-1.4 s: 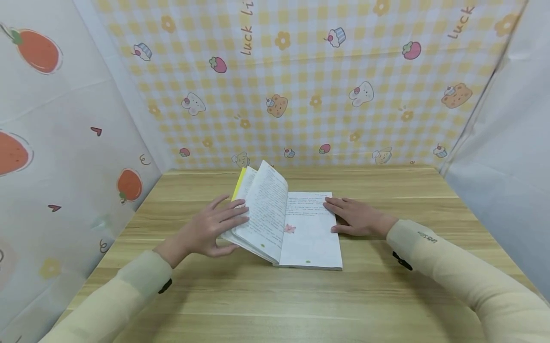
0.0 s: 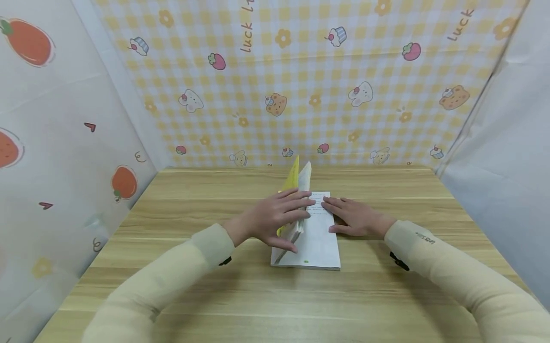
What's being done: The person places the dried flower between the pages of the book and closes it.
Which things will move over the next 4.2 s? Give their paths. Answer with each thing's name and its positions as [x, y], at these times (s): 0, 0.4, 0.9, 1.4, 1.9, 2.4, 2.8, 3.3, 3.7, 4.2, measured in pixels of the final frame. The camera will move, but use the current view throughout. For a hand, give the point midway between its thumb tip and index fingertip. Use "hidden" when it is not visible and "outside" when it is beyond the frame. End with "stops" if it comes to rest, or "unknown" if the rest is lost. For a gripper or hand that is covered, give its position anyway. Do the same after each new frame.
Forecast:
left hand: [301, 235] [313, 238] [313, 242] [310, 251] [306, 254] [294, 247] unknown
right hand: [323, 217] [326, 216] [337, 201] [327, 190] [316, 213] [318, 220] [318, 221] unknown

